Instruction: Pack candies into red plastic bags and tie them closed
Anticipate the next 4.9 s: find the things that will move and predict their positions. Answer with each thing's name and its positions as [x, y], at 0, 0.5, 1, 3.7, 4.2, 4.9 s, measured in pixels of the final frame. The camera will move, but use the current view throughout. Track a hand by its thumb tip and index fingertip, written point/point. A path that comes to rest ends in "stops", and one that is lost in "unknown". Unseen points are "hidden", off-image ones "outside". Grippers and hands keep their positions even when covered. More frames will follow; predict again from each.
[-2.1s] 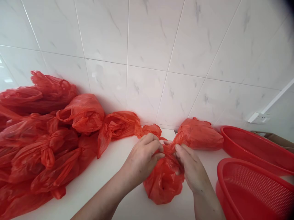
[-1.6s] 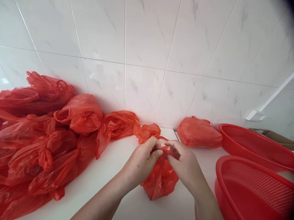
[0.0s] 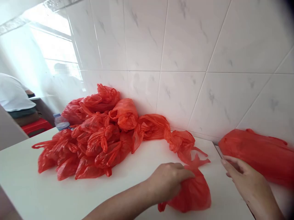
red plastic bag: [189, 191] [115, 129] [123, 132] stops
red plastic bag: [185, 146] [185, 146] [187, 150] [211, 217] [201, 216] outside
left hand: [179, 182]/[196, 178] [111, 131]/[114, 121] [114, 132]/[113, 127] [178, 166]/[171, 171] outside [184, 214]/outside
right hand: [222, 160]/[222, 159] [214, 159]/[215, 158] [189, 171]/[186, 162] unknown

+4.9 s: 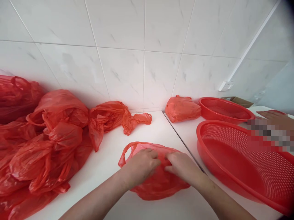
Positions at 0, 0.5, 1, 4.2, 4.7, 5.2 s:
red plastic bag: [156, 172] [157, 161] [156, 158] hidden hidden [159, 149]
handful of red candy packets: hidden hidden hidden [209, 143] [203, 144] [201, 127]
left hand: [149, 168]/[155, 170] [151, 163]/[155, 163] [144, 162]/[150, 157] unknown
right hand: [172, 167]/[171, 169] [169, 168]/[166, 161] [172, 155]/[168, 154] [219, 152]/[216, 143] [203, 150]/[198, 141] [200, 130]/[191, 125]

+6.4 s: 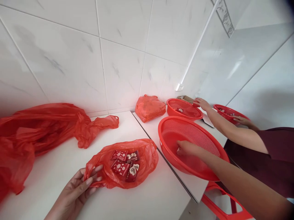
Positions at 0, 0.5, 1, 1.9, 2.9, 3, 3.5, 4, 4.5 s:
red plastic bag: [125, 163] [121, 167] [121, 168] [116, 169] [69, 210] [67, 209] [100, 168] [93, 171] [101, 171]
handful of red candy packets: [125, 164] [125, 164] [125, 164] [120, 166] [105, 192] hidden hidden hidden hidden
few small wrapped candies: [179, 150] [174, 135] [162, 144] [126, 169] hidden hidden hidden hidden hidden
left hand: [94, 178]/[93, 171] [94, 178]/[91, 175] [92, 179]/[90, 176] [85, 174]/[80, 176] [67, 124]/[65, 133] [80, 125]/[78, 131] [98, 133]/[98, 136] [92, 133]/[92, 136] [95, 134]/[95, 137]
right hand: [175, 146]/[180, 148] [178, 131]/[178, 130] unknown

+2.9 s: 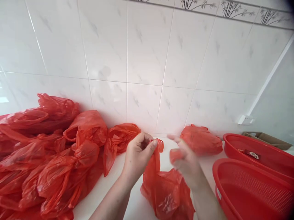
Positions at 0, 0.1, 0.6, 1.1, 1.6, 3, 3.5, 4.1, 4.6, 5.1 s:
red plastic bag: [166, 191] [164, 190] [168, 178] [165, 178] [167, 182] [173, 191] [130, 177] [104, 172] [97, 182] [97, 182]
red plastic bag: [149, 145] [149, 145] [149, 145] [149, 145] [149, 145] [149, 145] [149, 145] [148, 151] [159, 167] [161, 171]
left hand: [154, 139]/[152, 144] [161, 142]/[158, 145] [161, 150]/[161, 152] [157, 149]/[157, 151] [158, 149]/[159, 152] [177, 210]/[175, 167] [125, 174]/[132, 171] [106, 191]/[113, 187] [155, 168]/[143, 155] [143, 156]/[144, 154]
right hand: [176, 148]/[174, 139] [159, 159]/[160, 143] [170, 148]/[166, 148] [170, 147]/[169, 151] [163, 155]/[163, 149] [169, 155]/[169, 156] [158, 157]/[162, 148] [160, 158]/[160, 158] [169, 176]/[168, 178] [182, 175]/[182, 181]

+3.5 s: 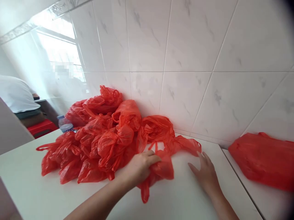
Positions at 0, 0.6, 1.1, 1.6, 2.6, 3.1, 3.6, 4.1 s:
red plastic bag: [157, 169] [136, 154] [130, 160] stops
red plastic bag: [184, 145] [180, 150] [195, 177] [197, 182] [213, 200] [210, 207] [218, 219] [211, 211]
left hand: [153, 164]/[159, 164] [136, 170]/[142, 170] [187, 172]/[173, 152] [173, 153]/[175, 152] unknown
right hand: [191, 161]/[198, 151] [193, 163]/[194, 162] [205, 189]/[203, 191] [228, 199]/[226, 206] [216, 196]/[216, 194] outside/[207, 215] [228, 209]/[220, 203] outside/[207, 198]

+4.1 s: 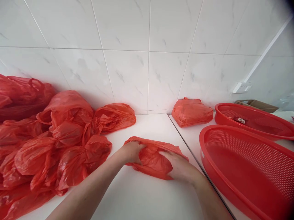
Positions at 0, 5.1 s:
red plastic bag: [155, 158] [150, 149]
right hand: [170, 175]/[159, 153] [160, 151]/[158, 149]

